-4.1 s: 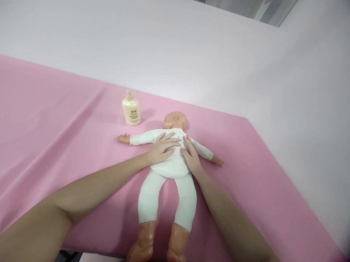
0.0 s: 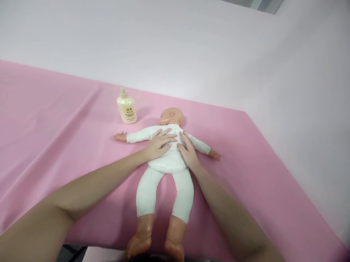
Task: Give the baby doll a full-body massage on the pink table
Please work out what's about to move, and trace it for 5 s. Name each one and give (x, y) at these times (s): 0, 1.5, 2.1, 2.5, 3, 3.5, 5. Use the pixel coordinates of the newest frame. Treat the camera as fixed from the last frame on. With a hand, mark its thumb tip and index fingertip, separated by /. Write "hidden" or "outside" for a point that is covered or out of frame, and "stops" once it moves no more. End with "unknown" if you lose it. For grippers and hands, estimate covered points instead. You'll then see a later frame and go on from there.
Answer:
left hand: (170, 144)/(177, 142) (165, 137)/(167, 125) (163, 135)/(161, 126) (168, 152)/(167, 138) (169, 152)/(158, 135) (164, 164)/(168, 160) (167, 152)/(167, 152)
right hand: (178, 143)/(179, 131) (182, 141)/(185, 132) (179, 143)/(183, 132) (170, 158)/(171, 141) (189, 142)/(190, 134) (171, 165)/(168, 162) (180, 151)/(176, 154)

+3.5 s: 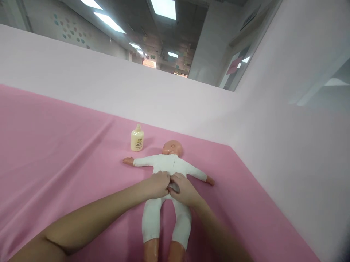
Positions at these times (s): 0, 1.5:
left hand: (166, 187)/(168, 184) (169, 176)/(168, 177)
right hand: (171, 188)/(169, 186) (179, 176)/(175, 179)

